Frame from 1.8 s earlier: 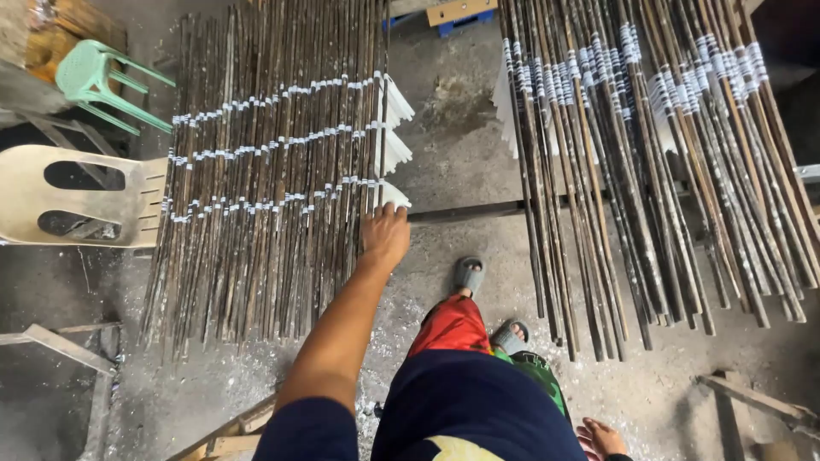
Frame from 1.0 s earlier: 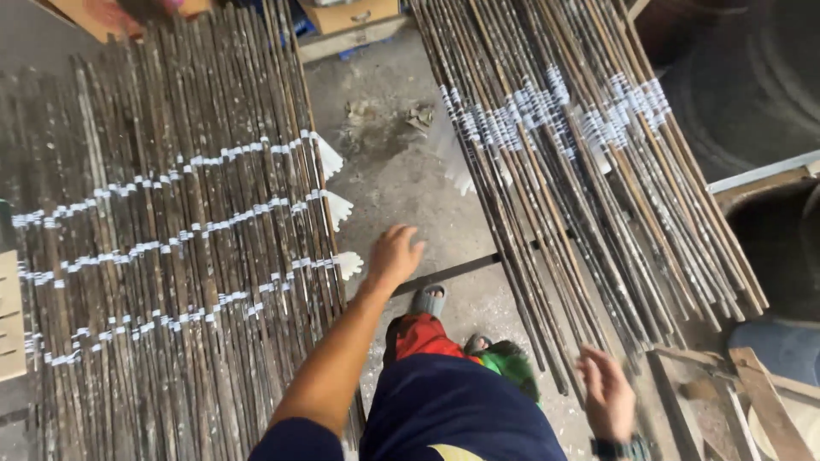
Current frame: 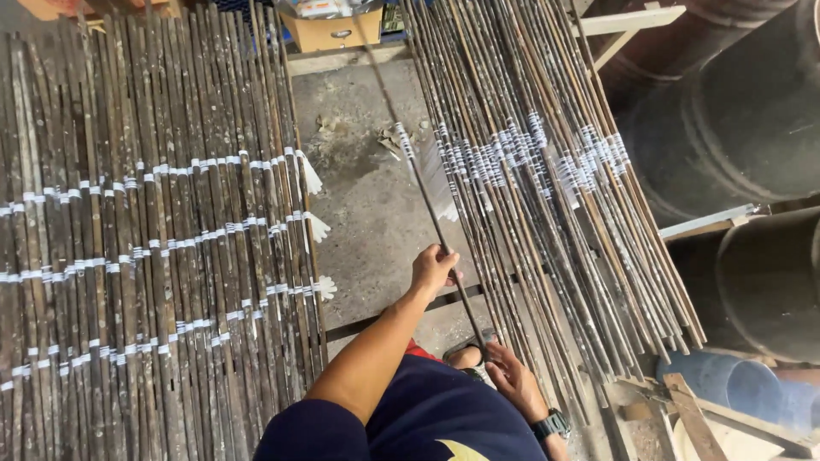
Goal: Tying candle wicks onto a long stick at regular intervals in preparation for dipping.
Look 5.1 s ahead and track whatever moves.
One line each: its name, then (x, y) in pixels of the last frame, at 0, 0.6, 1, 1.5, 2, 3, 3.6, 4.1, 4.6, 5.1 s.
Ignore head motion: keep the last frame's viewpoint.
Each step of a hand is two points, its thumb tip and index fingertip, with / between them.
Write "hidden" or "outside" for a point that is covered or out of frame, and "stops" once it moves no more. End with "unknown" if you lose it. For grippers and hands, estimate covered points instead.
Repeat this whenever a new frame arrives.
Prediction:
left hand: (458, 254)/(453, 258) (396, 190)/(385, 181) (411, 182)/(399, 177) (420, 230)/(421, 228) (411, 208)/(402, 227) (407, 182)/(402, 179) (439, 261)/(440, 266) (443, 267)/(435, 270) (434, 276)/(445, 273) (392, 162)/(386, 152)
right hand: (488, 365)/(488, 343) (500, 360)/(501, 344) (497, 354)/(504, 342) (496, 351)/(499, 340) (493, 351)/(494, 337) (501, 351)/(501, 336) (497, 349)/(499, 333) (493, 350)/(494, 337) (492, 354)/(491, 341) (501, 357)/(500, 345)

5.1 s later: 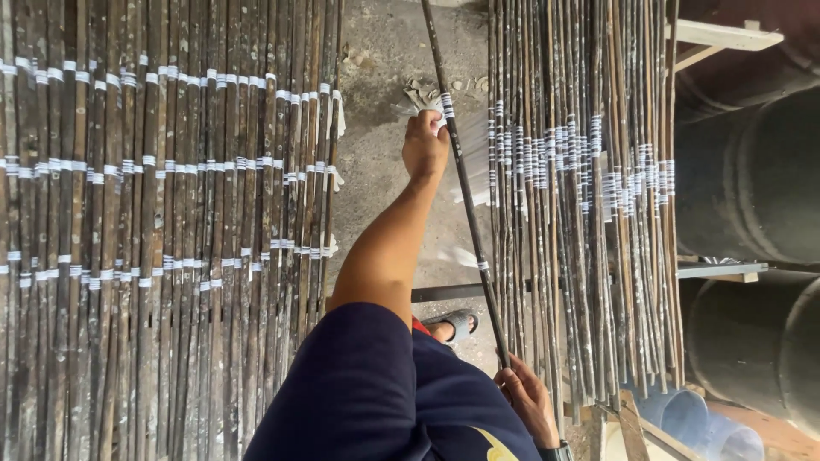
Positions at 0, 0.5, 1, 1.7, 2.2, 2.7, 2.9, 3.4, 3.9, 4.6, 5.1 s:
dark wooden stick with hanging white candles: (463, 177) (466, 173) (468, 179) (469, 186) (470, 185) (473, 186) (472, 187) (471, 190) (471, 191) (456, 195) (454, 197)
left hand: (441, 130)/(439, 118) (455, 142)/(447, 136) (461, 203)/(462, 199) (458, 182)/(459, 178) (452, 121)/(449, 108) (457, 178)/(460, 176) (458, 200)/(462, 195) (457, 208)/(461, 201) (458, 212)/(460, 203) (443, 241)/(453, 218) (446, 225)/(447, 203)
right hand: (508, 369)/(506, 353) (510, 366)/(507, 350) (509, 368)/(502, 349) (508, 367)/(506, 351) (508, 365)/(507, 349) (511, 365)/(507, 348) (509, 364)/(507, 348) (505, 369)/(498, 349) (505, 371)/(498, 352) (479, 369)/(480, 344) (477, 418)/(474, 390)

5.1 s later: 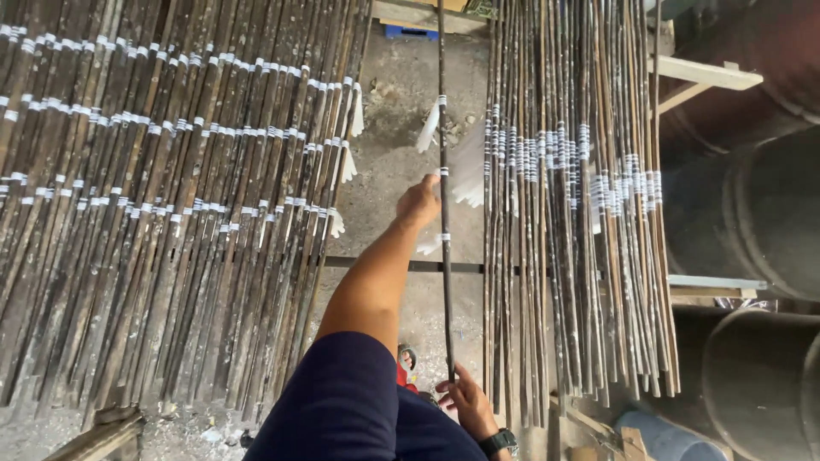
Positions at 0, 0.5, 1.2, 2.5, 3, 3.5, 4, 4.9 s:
dark wooden stick with hanging white candles: (443, 170) (442, 173) (430, 171) (352, 149) (351, 149) (357, 145) (357, 145) (357, 135)
thin brown stick with hanging white candles: hidden hidden (497, 196) (497, 196) (497, 196) (497, 196) (478, 187) (473, 181)
left hand: (435, 196)/(438, 179) (441, 201)/(451, 180) (441, 327)/(417, 317) (343, 347)/(352, 310) (334, 344)/(352, 295) (465, 237)/(464, 241) (484, 212)/(479, 217) (361, 147)/(366, 120)
right hand: (453, 383)/(454, 360) (458, 395)/(449, 377) (438, 413)/(425, 409) (477, 437)/(475, 431) (536, 452)/(531, 440) (519, 375)/(511, 363) (477, 332)/(481, 321) (496, 344)/(496, 341)

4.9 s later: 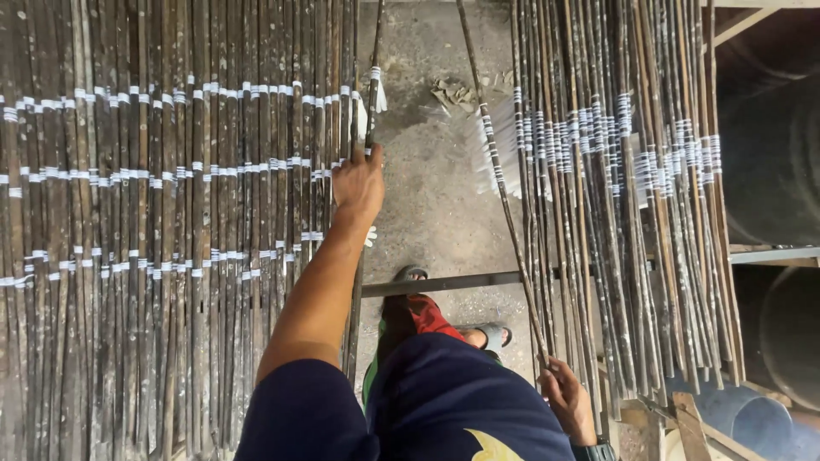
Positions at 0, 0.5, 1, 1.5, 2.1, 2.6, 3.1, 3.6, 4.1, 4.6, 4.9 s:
dark wooden stick with hanging white candles: (366, 154) (360, 168) stops
left hand: (373, 175)/(375, 144) (376, 187)/(369, 156) (376, 200)/(371, 164) (484, 191)/(485, 168) (488, 201)/(483, 191) (481, 210)/(489, 203) (483, 216)/(495, 208) (498, 251)/(494, 248) (489, 264)/(486, 260) (468, 170)/(468, 166) (479, 175)/(473, 152)

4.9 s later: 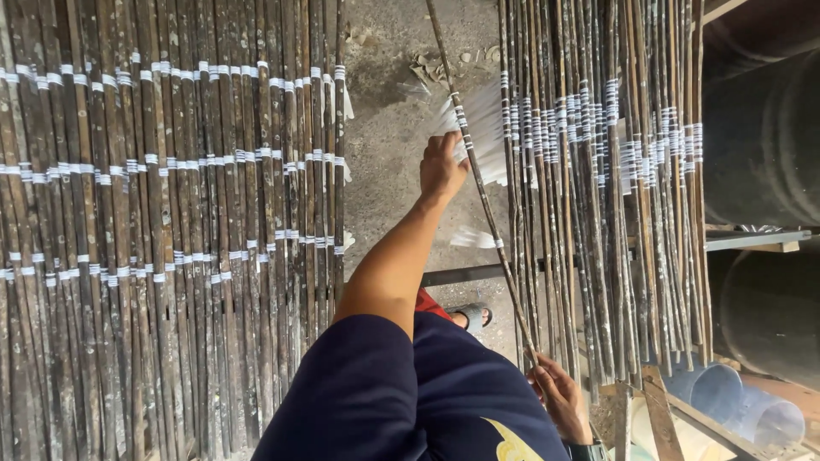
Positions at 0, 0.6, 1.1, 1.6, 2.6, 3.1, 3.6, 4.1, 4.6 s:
left hand: (465, 161)/(459, 138) (462, 152)/(446, 138) (456, 151)/(452, 133) (457, 151)/(454, 142) (464, 184)/(464, 179) (451, 142)/(452, 119) (460, 162)/(475, 165) (452, 192)/(460, 181) (435, 188)/(427, 173)

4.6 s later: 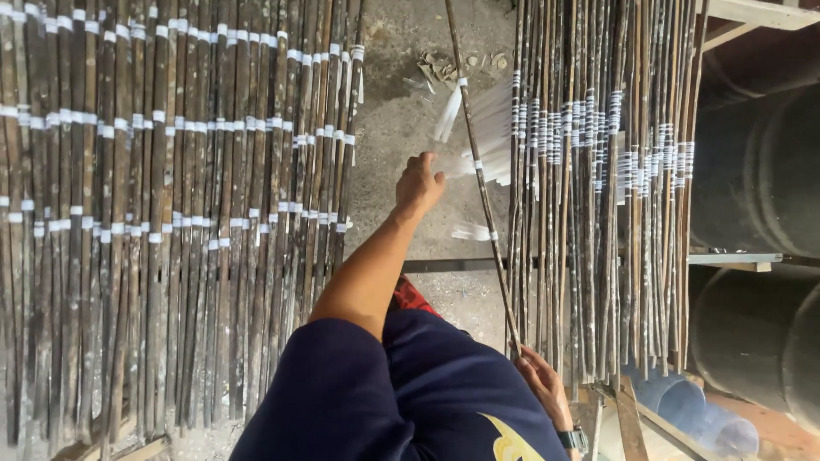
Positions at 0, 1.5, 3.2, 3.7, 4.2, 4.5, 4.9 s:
thin brown stick with hanging white candles: (478, 164) (372, 143) (362, 150) (357, 142) (357, 142) (353, 138) (363, 136)
left hand: (443, 177)/(437, 161) (377, 382)/(368, 372) (403, 368)/(386, 352) (520, 206)/(514, 205) (443, 87)/(407, 74) (400, 70)/(369, 61) (503, 149)/(499, 154)
right hand: (522, 363)/(516, 347) (482, 436)/(482, 418) (514, 441)/(511, 434) (596, 408)/(588, 391) (528, 350)/(531, 336) (529, 338)/(531, 317) (527, 329)/(528, 311)

